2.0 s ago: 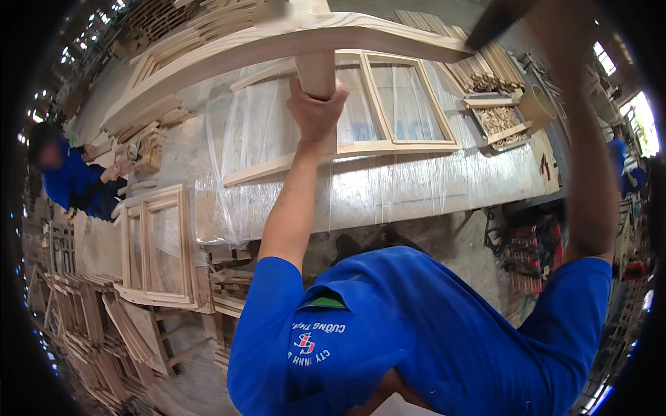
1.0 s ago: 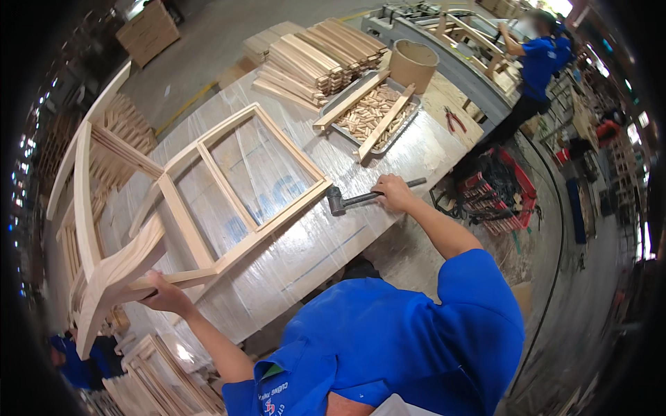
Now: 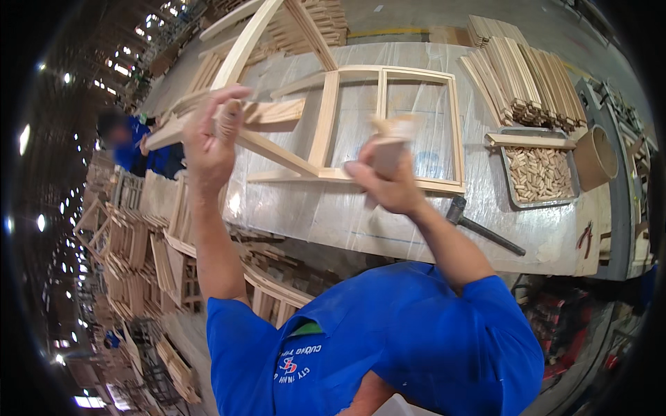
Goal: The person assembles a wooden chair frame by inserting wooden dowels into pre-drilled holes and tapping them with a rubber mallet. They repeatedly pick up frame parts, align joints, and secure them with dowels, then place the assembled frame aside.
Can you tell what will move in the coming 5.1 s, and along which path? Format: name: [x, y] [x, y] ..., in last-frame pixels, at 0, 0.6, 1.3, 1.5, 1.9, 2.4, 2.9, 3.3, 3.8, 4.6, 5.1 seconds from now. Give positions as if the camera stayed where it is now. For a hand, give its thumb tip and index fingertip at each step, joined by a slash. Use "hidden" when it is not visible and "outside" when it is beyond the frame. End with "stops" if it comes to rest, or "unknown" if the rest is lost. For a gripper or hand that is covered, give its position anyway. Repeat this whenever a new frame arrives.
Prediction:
wooden chair frame: [325, 120] [340, 114] [341, 111] [340, 109] [339, 105] [348, 107] [350, 111] [335, 119] [345, 117] [342, 118] [334, 119]
curved wooden armrest: [388, 151] [320, 159] [320, 148] [323, 144] [326, 138] [330, 141] [351, 147] [315, 165] [328, 160] [328, 154] [326, 151]
left hand: [237, 105]/[245, 94] [275, 117]/[284, 104] [279, 119]/[282, 107] [279, 119]/[281, 110] [279, 116]/[277, 120] [299, 131]/[282, 100] [295, 127]/[267, 99] [349, 203]/[355, 169] [380, 208]/[382, 166] [375, 204]/[378, 164] [367, 199]/[370, 166]
right hand: [347, 167]/[360, 175] [291, 177]/[292, 173] [291, 180]/[289, 173] [293, 178]/[297, 174] [305, 181]/[307, 178] [299, 170]/[306, 161] [337, 188]/[348, 189] [337, 193]/[345, 191] [333, 190]/[344, 185] stops

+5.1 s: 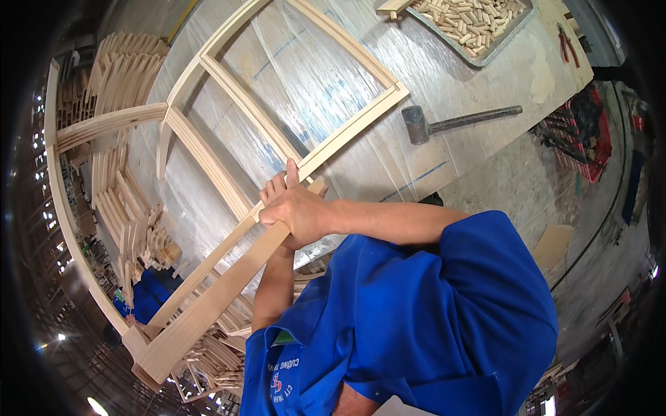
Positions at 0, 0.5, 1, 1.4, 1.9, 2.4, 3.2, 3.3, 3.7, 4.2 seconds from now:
wooden chair frame: [209, 163] [206, 169] [205, 167] [203, 168] [185, 176] [197, 223] [175, 248] [178, 253] [195, 182] [195, 163]
black rubber mallet: [453, 123] [450, 124] [400, 210] [378, 178] [357, 181] [254, 368] [265, 335] [275, 324] [514, 126] [501, 105]
curved wooden armrest: [231, 281] [231, 285] [232, 272] [229, 275] [219, 294] [219, 294] [219, 294] [219, 294] [232, 263] [229, 266]
left hand: [318, 190]/[287, 162] [325, 188]/[293, 163] [320, 191]/[292, 170] [316, 186]/[288, 168] [304, 200]/[283, 187] [140, 293]/[134, 306] [161, 309]/[158, 320] [165, 313]/[160, 323] [166, 351]/[157, 331] [133, 330]/[129, 310]
right hand: [282, 238]/[280, 228] [445, 129]/[448, 115] [395, 235]/[391, 222] [369, 215]/[370, 200] [362, 177]/[366, 168] [288, 258]/[262, 255] [269, 270]/[277, 252] [283, 260]/[289, 243] [474, 110]/[480, 103] [350, 82]/[360, 64]

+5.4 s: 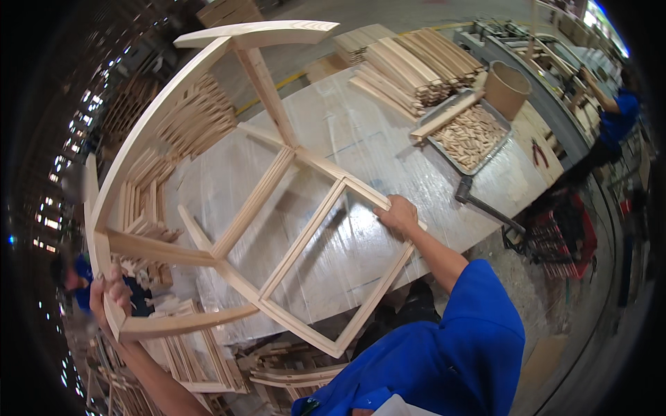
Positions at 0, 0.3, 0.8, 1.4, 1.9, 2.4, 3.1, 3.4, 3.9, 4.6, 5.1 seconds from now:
wooden chair frame: [253, 203] [300, 161] [325, 133] [325, 133] [325, 133] [325, 133] [300, 99] [310, 92] [347, 109] [282, 166] [284, 164]
curved wooden armrest: [189, 323] [194, 236] stops
curved wooden armrest: [447, 115] [447, 115] [447, 115] [433, 120] [384, 113] [364, 100] [364, 99] [371, 95] [336, 118] [328, 120] [344, 116]
left hand: [101, 275]/[111, 265] [138, 207]/[139, 188] [225, 224]/[215, 199] [396, 196]/[378, 177] [401, 106]/[385, 97] [383, 109]/[340, 81] [382, 67]/[359, 39] [376, 58]/[357, 36] [348, 101]/[309, 81] [384, 183]/[361, 178] [385, 182]/[363, 173]
right hand: [375, 212]/[385, 207] [389, 221]/[402, 216] [445, 121]/[446, 131] [431, 107]/[432, 111] [403, 114]/[410, 100] [361, 111]/[367, 100] [359, 107]/[365, 99] [356, 111]/[361, 96] [365, 147]/[362, 145] stops

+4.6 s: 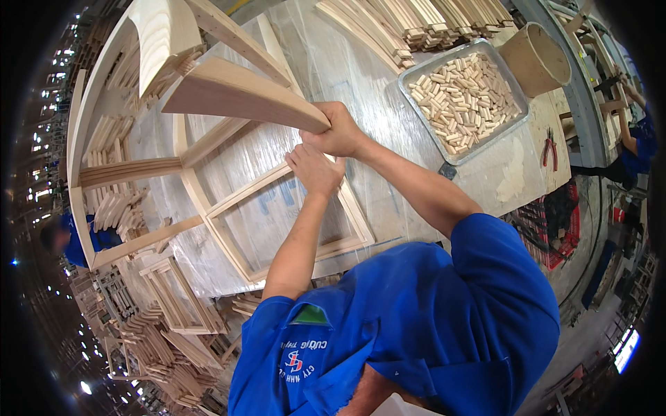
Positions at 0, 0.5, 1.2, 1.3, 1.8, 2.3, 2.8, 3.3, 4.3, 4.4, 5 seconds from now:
wooden chair frame: [216, 140] [219, 137] [210, 160] [210, 160] [210, 160] [210, 160] [210, 160] [220, 149] [210, 143] [224, 126] [226, 133]
black rubber mallet: [448, 172] [448, 172] [458, 197] [453, 194] [372, 165] [367, 164] [409, 160] [231, 196] [458, 199] [463, 209] [463, 209]
curved wooden armrest: [148, 240] [148, 240] [148, 240] [148, 240] [148, 240] [148, 240] [148, 240] [148, 240] [164, 234] [167, 215] [160, 221]
curved wooden armrest: [250, 101] [272, 93] [300, 119] [301, 122] [280, 128] [249, 129] [239, 170] [239, 170] [248, 107] [268, 89] [305, 89]
left hand: [341, 154]/[313, 147] [343, 152]/[315, 140] [286, 49]/[278, 63] [289, 46]/[282, 62] [293, 55]/[290, 69] [282, 59]/[279, 79] [120, 58]/[186, 32] outside [102, 100]/[79, 83] [110, 102]/[89, 81] [87, 112]/[84, 96]
right hand: [305, 132]/[303, 127] [306, 131]/[308, 125] [460, 205]/[467, 197] [456, 205]/[463, 201] [393, 148]/[386, 161] [385, 145]/[378, 161] [406, 172]/[412, 162] [290, 178]/[317, 158] [437, 196]/[441, 186] [423, 207]/[427, 199] [310, 247]/[312, 247]

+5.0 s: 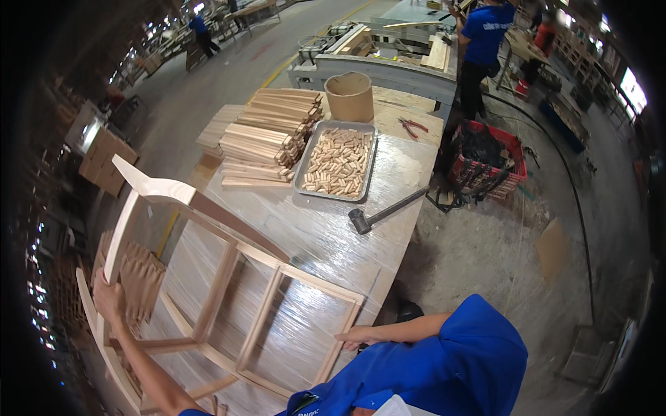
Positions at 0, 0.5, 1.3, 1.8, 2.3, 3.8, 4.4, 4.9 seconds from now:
wooden chair frame: [215, 291] [187, 257] [560, 104] [599, 132] [554, 72] [456, 36] [448, 29] [444, 6]
curved wooden armrest: [203, 391] [198, 408] [504, 310] [585, 208] [609, 98] [544, 60] [540, 46] [515, 5]
curved wooden armrest: [239, 224] [312, 183] hidden [633, 124] [365, 163] outside outside outside
right hand: [332, 337]/[339, 343] [343, 310]/[340, 313] [521, 155]/[515, 159] unknown

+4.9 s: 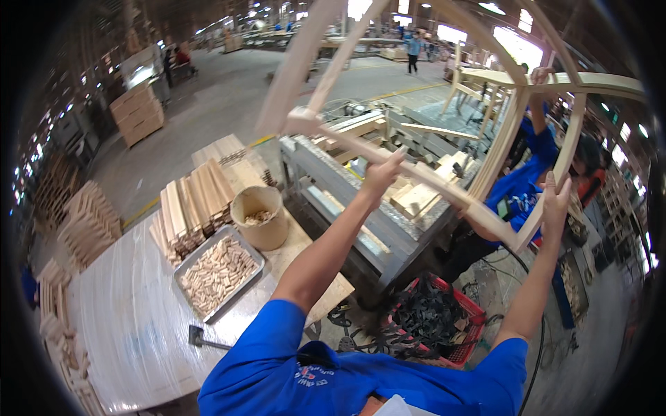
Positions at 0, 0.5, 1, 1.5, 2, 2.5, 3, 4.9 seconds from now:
wooden chair frame: [437, 135] [133, 228] stops
pair of wooden armrest pieces: hidden [75, 368] [75, 368] [75, 368] [75, 368] [77, 348] [115, 336] [140, 327]
left hand: [401, 154]/[404, 155] [304, 352]/[298, 354] outside outside [92, 385]/[84, 377] [86, 357]/[82, 349] [140, 343]/[138, 330] [163, 338]/[157, 325]
right hand: [550, 172]/[555, 169] [350, 322]/[353, 314] [209, 380]/[202, 370] [173, 386]/[171, 380] [161, 350]/[163, 341] [155, 381]/[161, 376] [174, 338]/[180, 336] [178, 325]/[181, 329]

